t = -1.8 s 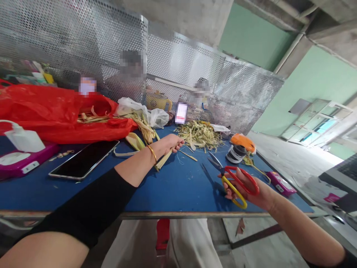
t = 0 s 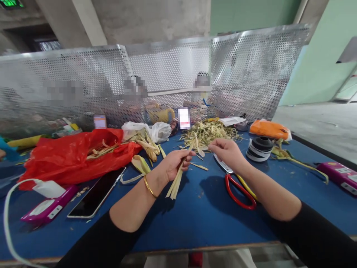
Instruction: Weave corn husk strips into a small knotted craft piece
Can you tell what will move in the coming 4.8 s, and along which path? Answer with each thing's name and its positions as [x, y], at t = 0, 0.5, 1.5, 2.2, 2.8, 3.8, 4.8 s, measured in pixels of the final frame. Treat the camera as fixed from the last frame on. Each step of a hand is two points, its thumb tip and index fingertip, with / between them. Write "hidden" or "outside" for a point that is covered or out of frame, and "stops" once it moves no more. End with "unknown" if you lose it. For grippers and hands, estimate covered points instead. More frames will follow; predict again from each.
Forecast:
bundle of corn husk strips: [178, 177] [169, 176] [178, 179] [175, 180] [171, 183] [159, 171] [199, 155]
left hand: [192, 154]/[194, 156] [187, 155]/[189, 160] [195, 156]/[196, 160] [196, 161]/[195, 163] [194, 158]/[195, 163] [193, 162]/[193, 169] [195, 153]/[197, 161]
right hand: [208, 146]/[211, 152] [225, 131]/[226, 136] [222, 135]/[224, 141] [229, 138]/[228, 141] [198, 162]/[200, 169] [199, 165]/[199, 170] [201, 155]/[204, 162]

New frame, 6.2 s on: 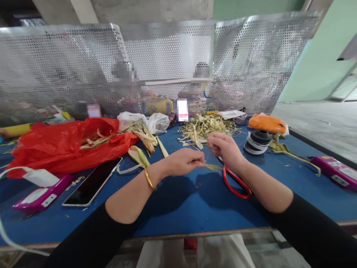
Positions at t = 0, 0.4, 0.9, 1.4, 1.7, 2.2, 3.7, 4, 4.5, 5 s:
bundle of corn husk strips: [209, 166] [194, 146] [210, 159] [161, 164] [180, 164] [161, 162] [194, 147] [206, 161] [175, 172] [201, 159]
left hand: [202, 165]/[200, 169] [190, 144]/[191, 149] [203, 161]/[202, 166] [195, 157]/[194, 162] [203, 148]/[201, 154] [197, 155]/[197, 160] [194, 144]/[193, 149] [200, 161]/[199, 166] [197, 146]/[194, 150] [195, 159]/[197, 165]
right hand: [207, 140]/[213, 148] [197, 151]/[202, 160] [207, 142]/[211, 147] [196, 155]/[201, 162] [206, 141]/[210, 147] [200, 148]/[204, 157] [201, 144]/[201, 153] [202, 145]/[206, 154] [203, 141]/[203, 148] [202, 145]/[205, 152]

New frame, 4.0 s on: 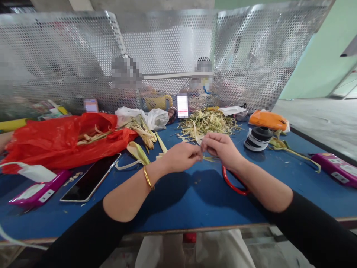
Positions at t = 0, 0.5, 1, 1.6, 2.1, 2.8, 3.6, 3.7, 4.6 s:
bundle of corn husk strips: [206, 157] [175, 168] [201, 155] [170, 167] [194, 144] [182, 171] [187, 171] [187, 171] [189, 174]
left hand: [200, 158]/[199, 163] [197, 142]/[195, 146] [196, 155]/[198, 162] [192, 143]/[192, 145] [192, 147]/[191, 151] [197, 145]/[196, 146] [197, 144]/[195, 146] [196, 146]/[195, 146] [194, 148]/[189, 146]
right hand: [202, 142]/[206, 150] [204, 137]/[204, 144] [203, 141]/[205, 148] [204, 136]/[204, 140] [201, 145]/[203, 153] [200, 143]/[201, 151] [195, 152]/[200, 158] [195, 150]/[200, 156] [192, 154]/[195, 157]

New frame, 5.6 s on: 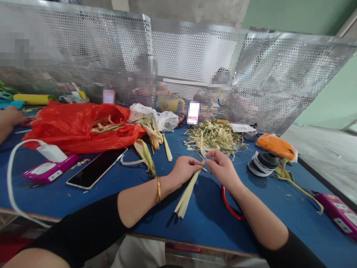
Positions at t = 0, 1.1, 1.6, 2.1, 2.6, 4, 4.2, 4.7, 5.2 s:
bundle of corn husk strips: [189, 191] [196, 201] [194, 208] [195, 212] [195, 208] [201, 204] [195, 201] [192, 201] [189, 199]
left hand: [202, 167]/[203, 169] [196, 162]/[194, 166] [199, 170]/[198, 174] [202, 175]/[200, 180] [202, 169]/[198, 173] [200, 172]/[199, 170] [199, 169]/[198, 167] [194, 164]/[197, 164] [197, 164]/[197, 166]
right hand: [205, 159]/[206, 157] [201, 170]/[198, 175] [199, 164]/[200, 170] [200, 162]/[197, 160] [197, 173]/[197, 173] [196, 171]/[196, 170] [197, 169]/[199, 167] [197, 169]/[198, 167] [197, 169]/[196, 164]

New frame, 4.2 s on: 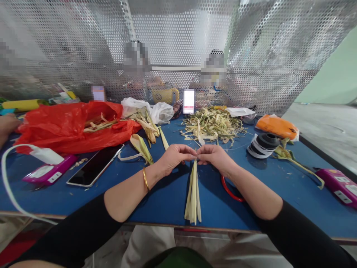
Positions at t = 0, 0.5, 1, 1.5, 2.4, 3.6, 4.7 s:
bundle of corn husk strips: [194, 188] [192, 188] [188, 187] [205, 187] [201, 179] [200, 184] [204, 188]
left hand: [196, 157]/[196, 155] [191, 153]/[194, 153] [195, 152]/[194, 154] [196, 151]/[194, 152] [194, 146]/[192, 152] [194, 147]/[190, 154] [198, 159]/[200, 163]
right hand: [195, 157]/[196, 156] [195, 158]/[196, 155] [194, 157]/[193, 153] [195, 154]/[196, 156] [204, 143]/[206, 145] [198, 150]/[199, 151] [195, 150]/[197, 151]

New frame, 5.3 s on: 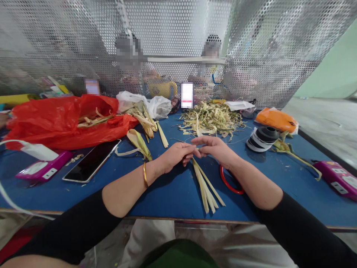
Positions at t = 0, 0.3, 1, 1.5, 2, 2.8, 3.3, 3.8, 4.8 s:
left hand: [199, 147]/[200, 158] [198, 147]/[199, 157] [197, 144]/[197, 154] [199, 147]/[198, 156] [195, 147]/[194, 147] [195, 149]/[192, 150] [196, 147]/[191, 149] [196, 146]/[189, 150] [196, 155]/[192, 151]
right hand: [199, 151]/[191, 144] [195, 151]/[195, 152] [194, 146]/[192, 146] [198, 147]/[201, 152] [195, 148]/[199, 152] [201, 143]/[205, 146] [189, 154]/[195, 157] [194, 150]/[198, 152] [195, 155]/[188, 151]

